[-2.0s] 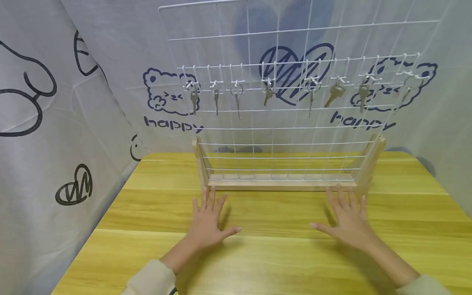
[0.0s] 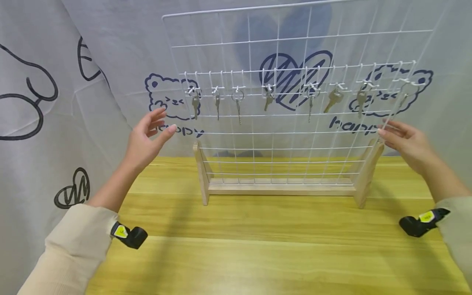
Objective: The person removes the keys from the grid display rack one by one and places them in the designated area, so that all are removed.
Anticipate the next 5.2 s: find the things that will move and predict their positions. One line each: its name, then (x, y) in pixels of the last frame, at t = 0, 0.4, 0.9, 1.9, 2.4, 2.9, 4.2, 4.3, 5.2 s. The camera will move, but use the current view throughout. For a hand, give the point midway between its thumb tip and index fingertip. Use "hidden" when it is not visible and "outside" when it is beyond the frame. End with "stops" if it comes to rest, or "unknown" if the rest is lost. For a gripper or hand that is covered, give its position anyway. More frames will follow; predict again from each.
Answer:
left hand: (172, 118) (175, 111) (179, 105) (189, 98) (193, 99) (196, 98) (192, 99) stops

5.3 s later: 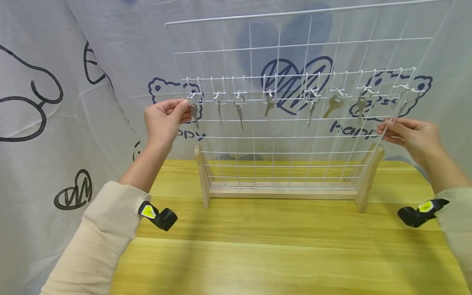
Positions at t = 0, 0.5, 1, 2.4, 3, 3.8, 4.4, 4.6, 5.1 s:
silver key with ring: (195, 111) (195, 119) (197, 139) (211, 200) (216, 220) (218, 225) (219, 226) (221, 225) (223, 223)
left hand: (191, 103) (192, 113) (192, 134) (208, 191) (213, 209) (214, 215) (215, 216) (216, 215) (219, 211)

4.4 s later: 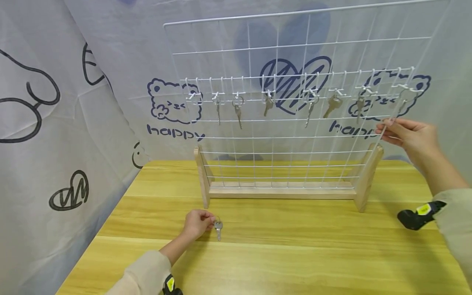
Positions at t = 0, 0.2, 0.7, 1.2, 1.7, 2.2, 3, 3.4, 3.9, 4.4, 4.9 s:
left hand: (214, 216) (216, 215) (219, 211) (221, 222) (225, 239) (223, 239) (218, 182) (220, 160) (216, 128) (213, 106) (217, 104)

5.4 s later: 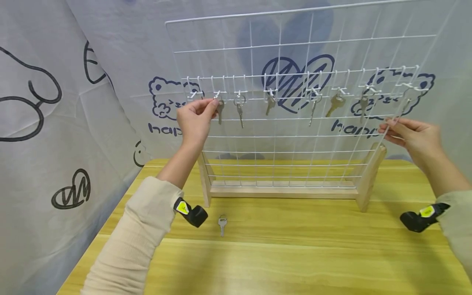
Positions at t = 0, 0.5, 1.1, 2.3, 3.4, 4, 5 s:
silver key with ring: (221, 107) (218, 109) (219, 122) (231, 198) (239, 224) stops
left hand: (217, 103) (213, 105) (215, 119) (228, 191) (236, 213) (235, 216) (234, 218)

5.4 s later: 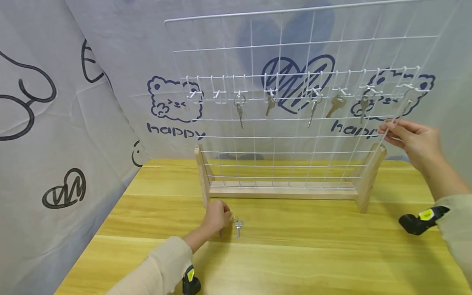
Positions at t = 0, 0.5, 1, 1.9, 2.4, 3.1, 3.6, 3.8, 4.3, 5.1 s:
long silver key with ring: (240, 109) (240, 109) (240, 109) (240, 109) (241, 111) (242, 113) (246, 122) (247, 132) (249, 160) (253, 199)
left hand: (230, 211) (232, 176) (231, 138) (240, 108) (239, 107) (237, 106) (240, 114) (242, 124) (244, 152) (249, 189)

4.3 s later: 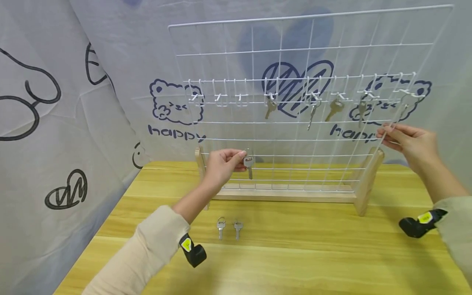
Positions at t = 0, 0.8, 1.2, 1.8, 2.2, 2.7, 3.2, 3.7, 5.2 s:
long silver key with ring: (249, 162) (253, 201) (256, 219) (255, 226) stops
left hand: (244, 154) (249, 191) (252, 206) (252, 212) (251, 214) (252, 216) (249, 216) (246, 210) (259, 121)

